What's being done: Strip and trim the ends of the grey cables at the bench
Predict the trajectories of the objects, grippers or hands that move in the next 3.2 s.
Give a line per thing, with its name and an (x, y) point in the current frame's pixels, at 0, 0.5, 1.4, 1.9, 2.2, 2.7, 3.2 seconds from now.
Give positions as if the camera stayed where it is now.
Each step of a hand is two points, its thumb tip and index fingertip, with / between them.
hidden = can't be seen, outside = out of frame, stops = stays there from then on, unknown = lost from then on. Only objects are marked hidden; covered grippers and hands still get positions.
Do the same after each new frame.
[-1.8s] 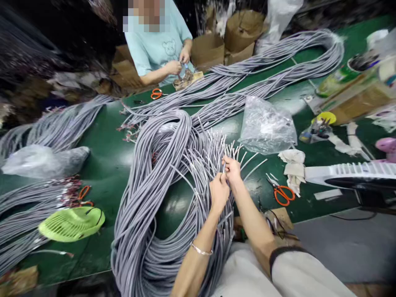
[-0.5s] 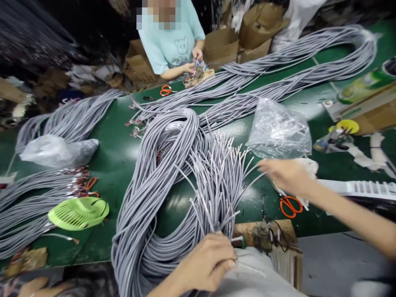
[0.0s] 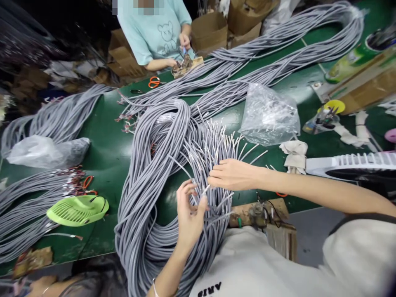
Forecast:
bundle of grey cables: (193, 186) (192, 187) (189, 190) (189, 189) (191, 189) (186, 191) (191, 184)
left hand: (203, 197)/(200, 192) (193, 214)/(192, 230) (238, 184)/(239, 194) (202, 188)/(206, 187) (216, 185)/(205, 166) (189, 216)/(198, 215) (208, 179)/(202, 170)
right hand: (212, 181)/(215, 181) (290, 123)/(277, 125) (250, 179)/(248, 181) unknown

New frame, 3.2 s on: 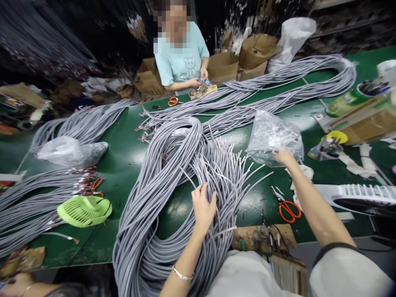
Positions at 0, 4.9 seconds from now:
bundle of grey cables: (198, 196) (193, 239)
left hand: (215, 193)/(210, 184) (235, 246)/(236, 241)
right hand: (266, 152)/(268, 150) (243, 229)/(234, 224)

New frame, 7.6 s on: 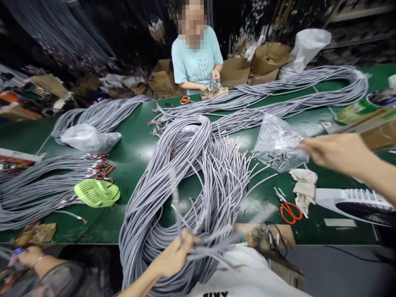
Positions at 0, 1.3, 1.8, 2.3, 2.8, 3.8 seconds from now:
left hand: (195, 230)/(197, 246) (229, 185)/(220, 184) (234, 184)/(229, 180) (233, 182)/(234, 180) (236, 198)/(234, 204) (245, 210)/(234, 218)
right hand: (277, 166)/(274, 168) (233, 176)/(235, 174) (241, 181)/(241, 178) (240, 179)/(240, 173) (265, 186)/(255, 185) (335, 182)/(332, 176)

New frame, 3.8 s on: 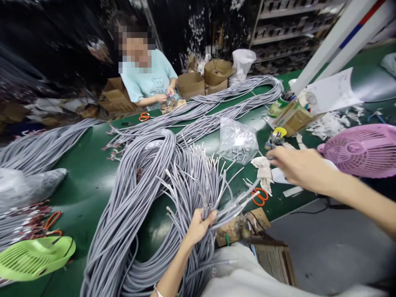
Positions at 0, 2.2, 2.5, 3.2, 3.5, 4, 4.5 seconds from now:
bundle of grey cables: (179, 208) (174, 212) (175, 214) (176, 212) (172, 213) (175, 214) (170, 217)
grey cable sheath offcuts: hidden hidden hidden (250, 152) (237, 138) (219, 120) (183, 181)
left hand: (216, 209)/(209, 221) (209, 216)/(207, 227) (208, 218)/(206, 229) (210, 220)/(212, 227) (212, 218)/(211, 226) (210, 222)/(211, 231) (206, 216)/(207, 226)
right hand: (267, 164)/(266, 160) (225, 163)/(215, 178) (225, 163)/(223, 167) (216, 160)/(211, 173) (183, 161)/(186, 170) (213, 116)/(209, 130) (178, 183)/(182, 187)

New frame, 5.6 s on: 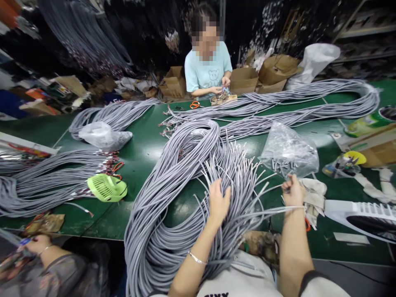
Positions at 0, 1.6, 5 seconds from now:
left hand: (229, 189)/(220, 180) (257, 193)/(266, 202) (217, 177)/(215, 177)
right hand: (293, 170)/(286, 175) (270, 157)/(266, 158) unknown

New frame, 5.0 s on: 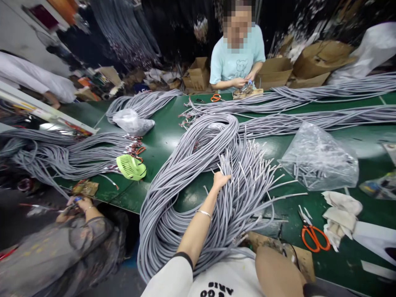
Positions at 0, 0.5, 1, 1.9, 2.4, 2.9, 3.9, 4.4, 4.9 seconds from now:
bundle of grey cables: (220, 191) (217, 190) (216, 191) (215, 189) (212, 189) (212, 186) (215, 190) stops
left hand: (229, 174)/(227, 173) (229, 173)/(226, 171) (229, 172)/(227, 171) (231, 179)/(229, 175) (223, 171)/(224, 172) (222, 171)/(217, 168) (237, 173)/(234, 170) (237, 169)/(232, 166) (236, 166)/(233, 164)

